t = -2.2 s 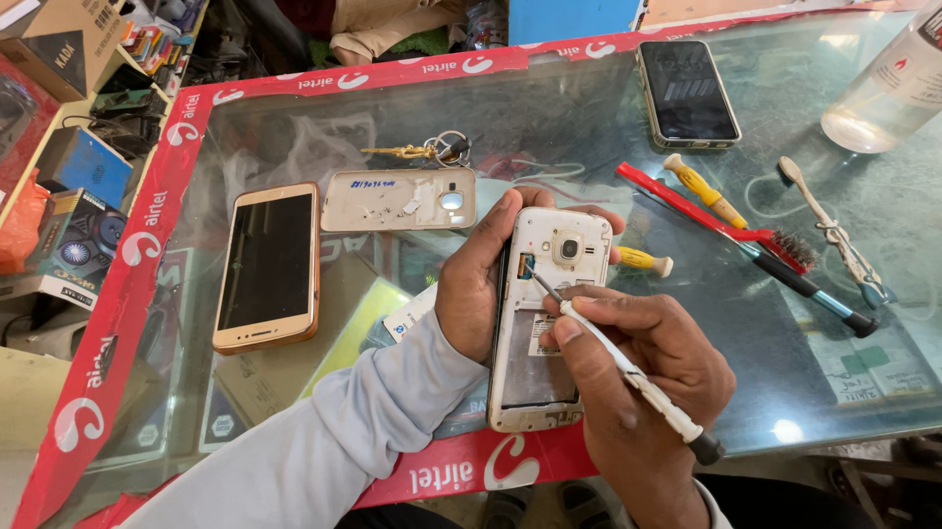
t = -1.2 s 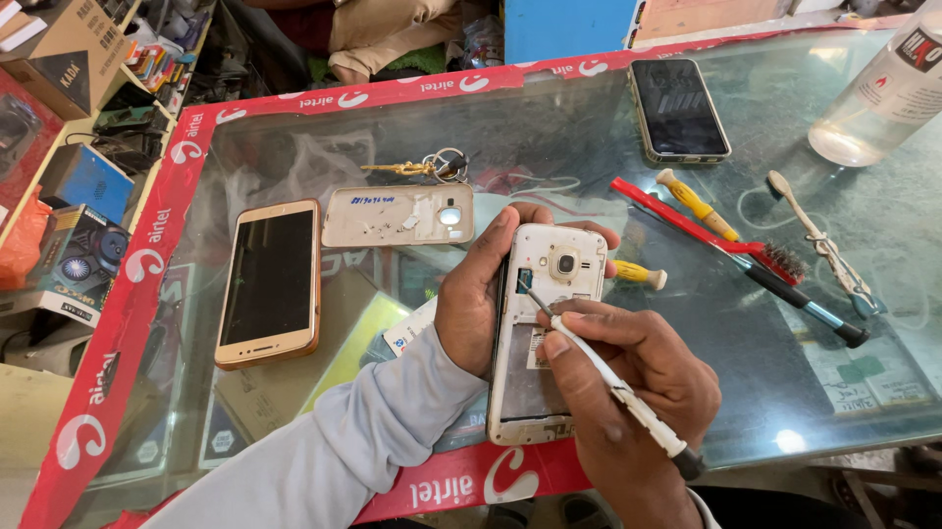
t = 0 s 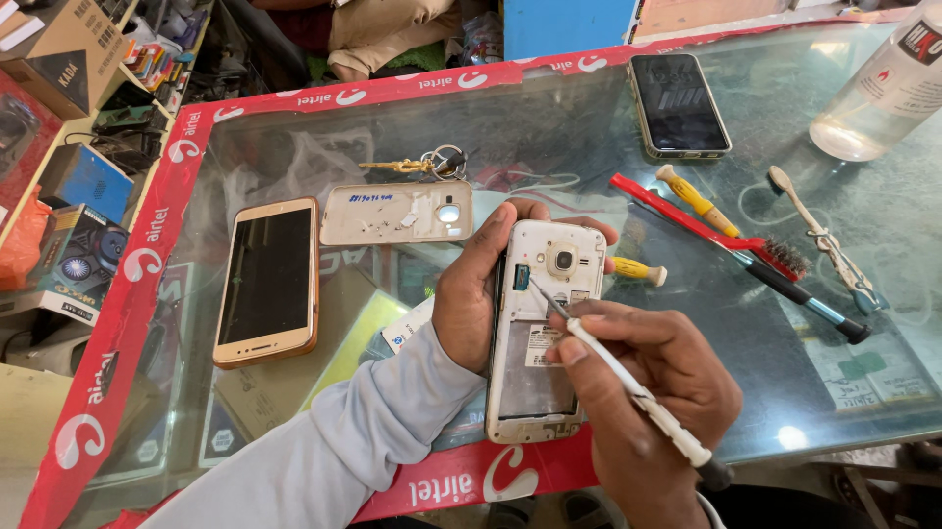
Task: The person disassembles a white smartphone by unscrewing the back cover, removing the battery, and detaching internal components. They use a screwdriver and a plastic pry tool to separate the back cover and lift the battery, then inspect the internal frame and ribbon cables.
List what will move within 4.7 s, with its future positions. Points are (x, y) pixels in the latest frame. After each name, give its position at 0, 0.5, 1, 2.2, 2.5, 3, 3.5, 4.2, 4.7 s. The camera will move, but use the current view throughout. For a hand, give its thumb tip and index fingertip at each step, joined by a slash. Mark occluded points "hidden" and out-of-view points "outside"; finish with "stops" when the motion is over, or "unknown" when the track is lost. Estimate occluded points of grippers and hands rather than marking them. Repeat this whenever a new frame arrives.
white screwdriver with black cap: (630, 382) (710, 350) (708, 342) (616, 355) (603, 335) (643, 328) (667, 326) hidden hidden
white smartphone body: (543, 331) (546, 329) (545, 330) (536, 305) (544, 288) (586, 291) (614, 290) (622, 285) (625, 285)
black display panel with orange ribbon cable: hidden hidden hidden hidden (505, 306) (523, 302) (529, 284) (522, 278) (519, 290)
left hand: (500, 206)/(539, 234) (504, 203)/(538, 233) (502, 203)/(536, 233) (472, 192)/(510, 203) (473, 180)/(512, 199) (500, 193)/(511, 185) (523, 231)/(518, 179) (516, 193)/(515, 180) (506, 170)/(511, 178)
right hand: (579, 341)/(595, 323) (706, 345)/(682, 338) (725, 332)/(674, 357) (531, 350)/(573, 276) (512, 366)/(577, 252) (606, 355)/(593, 266) (641, 349)/(618, 260) (655, 342)/(624, 258) (657, 338)/(627, 254)

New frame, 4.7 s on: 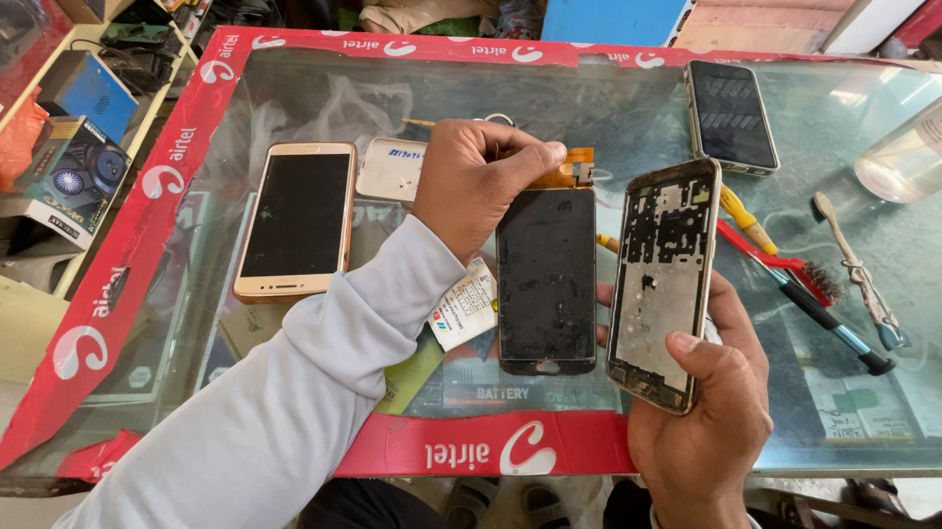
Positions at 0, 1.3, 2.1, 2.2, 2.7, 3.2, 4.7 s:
white screwdriver with black cap: hidden hidden hidden hidden (697, 308) (719, 333) (654, 163)
white smartphone body: (662, 285) (667, 284) (640, 283) (636, 282) (611, 295) (584, 314) (588, 352)
black display panel with orange ribbon cable: (546, 275) (539, 271) (492, 221) (481, 211) (476, 203) (481, 205) (556, 231)
left hand: (558, 150)/(558, 160) (545, 147)/(547, 157) (487, 92)/(487, 112) (472, 83)/(470, 112) (466, 76)/(462, 108) (476, 74)/(460, 112) (546, 149)/(550, 149)
right hand: (690, 341)/(665, 256) (693, 334)/(665, 249) (679, 321)/(657, 271) (667, 315)/(654, 267) (637, 319)/(646, 266) (613, 354)/(660, 299) (599, 176)/(595, 171)

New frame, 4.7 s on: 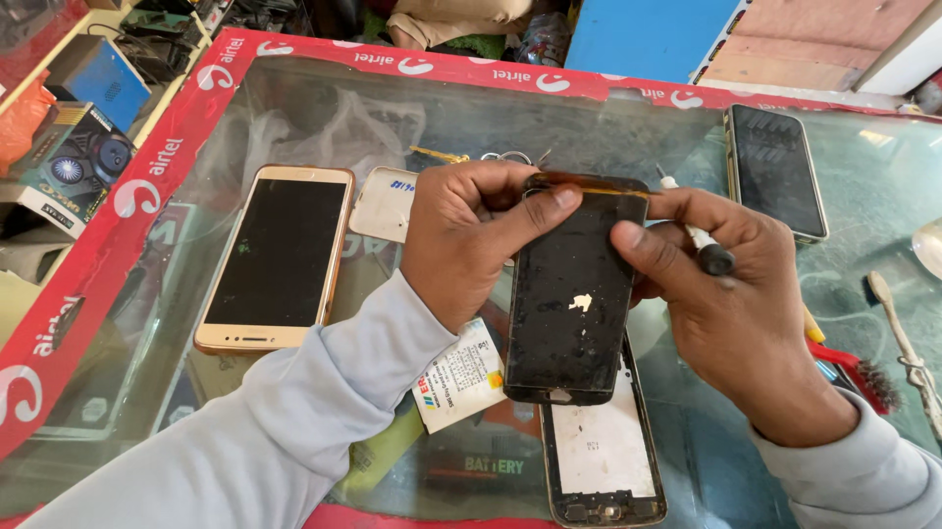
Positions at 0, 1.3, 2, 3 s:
black display panel with orange ribbon cable: (574, 289) (580, 304) (579, 303) (586, 320)
left hand: (571, 201)/(574, 199) (543, 217)/(581, 198) (555, 221)/(584, 198) (553, 232)/(592, 208)
right hand: (628, 233)/(622, 224) (647, 253)/(631, 234) (638, 252)/(625, 229) (630, 237)/(620, 246)

